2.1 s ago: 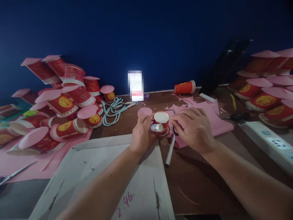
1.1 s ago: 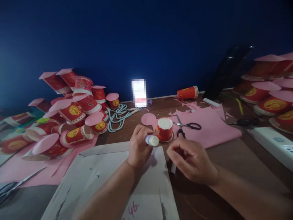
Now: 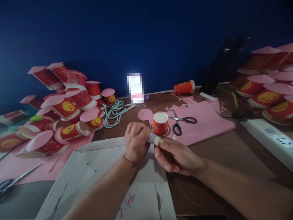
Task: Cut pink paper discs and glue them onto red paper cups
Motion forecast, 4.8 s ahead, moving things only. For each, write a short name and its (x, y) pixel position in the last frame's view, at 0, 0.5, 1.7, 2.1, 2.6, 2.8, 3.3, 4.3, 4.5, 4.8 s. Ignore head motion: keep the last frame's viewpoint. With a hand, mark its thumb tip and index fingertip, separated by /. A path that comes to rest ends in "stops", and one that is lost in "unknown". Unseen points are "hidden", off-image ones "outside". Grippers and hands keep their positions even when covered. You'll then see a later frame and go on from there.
glue stick: (153, 139) (153, 141) (153, 139) (153, 140) (152, 139) (152, 140) (153, 142) (149, 129) (155, 131) (155, 130)
left hand: (151, 131)/(150, 135) (153, 132)/(151, 136) (156, 132)/(152, 138) (155, 132)/(151, 138) (153, 131)/(150, 135) (153, 131)/(150, 135) (154, 133)/(151, 135) (158, 127)/(151, 112) (162, 130)/(158, 114) (159, 128)/(159, 116)
right hand: (158, 138)/(158, 157) (156, 141)/(157, 159) (157, 139)/(160, 152) (158, 139)/(161, 153) (158, 142)/(159, 153) (158, 140)/(160, 153) (157, 144)/(160, 156) (175, 112)/(172, 108) (171, 115)/(165, 109) (170, 117)/(164, 111)

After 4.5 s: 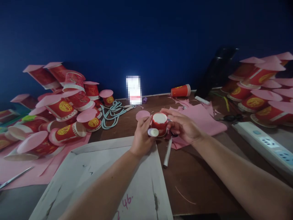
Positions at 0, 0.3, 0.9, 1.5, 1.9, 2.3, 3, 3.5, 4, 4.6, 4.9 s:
glue stick: (152, 132) (153, 131) (153, 132) (150, 130) (143, 127) (142, 136) (155, 148) (151, 142) stops
left hand: (159, 131)/(156, 116) (157, 130)/(157, 118) (156, 130)/(156, 118) (154, 128)/(153, 117) (149, 124)/(147, 116) (146, 130)/(149, 127) (158, 145)/(163, 142) (151, 136)/(154, 130) (153, 136)/(154, 136) (153, 138)/(154, 139) (154, 137)/(154, 139)
right hand: (168, 117)/(163, 111) (167, 119)/(161, 113) (167, 119)/(162, 114) (168, 117)/(165, 112) (177, 110)/(176, 107) (178, 112)/(177, 108) (166, 138)/(161, 133) (158, 150)/(151, 138) (157, 143)/(153, 139) stops

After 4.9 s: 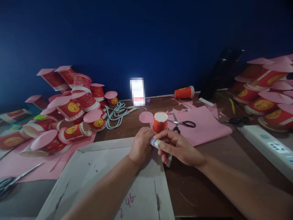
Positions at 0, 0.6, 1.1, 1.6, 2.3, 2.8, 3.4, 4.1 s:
glue stick: (155, 143) (156, 142) (156, 143) (157, 146) (157, 147) (157, 146) (148, 132) (144, 128)
left hand: (157, 138)/(157, 141) (154, 136)/(155, 138) (154, 138)/(154, 140) (158, 145)/(156, 145) (158, 147)/(156, 145) (157, 147)/(155, 145) (144, 134)/(145, 131) (151, 126)/(144, 111)
right hand: (160, 145)/(155, 140) (160, 146)/(155, 138) (162, 146)/(155, 139) (163, 149)/(156, 143) (160, 148)/(157, 143) (160, 148)/(156, 143) (178, 117)/(173, 118) (171, 113)/(170, 109)

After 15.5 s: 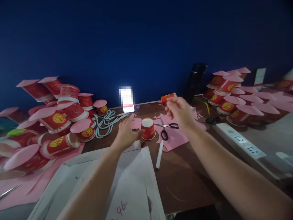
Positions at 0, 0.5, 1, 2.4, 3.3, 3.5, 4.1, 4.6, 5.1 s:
pink paper disc: (136, 123) (136, 123) hidden (154, 106) (147, 123) stops
left hand: (143, 130)/(135, 116) (134, 127)/(135, 116) unknown
right hand: (171, 102)/(170, 101) (159, 116)/(157, 115) (158, 117)/(156, 116) (160, 111)/(162, 115) (155, 121)/(155, 118) (155, 121)/(155, 118) (156, 120)/(155, 118) (155, 120)/(155, 120) (153, 124)/(152, 120)

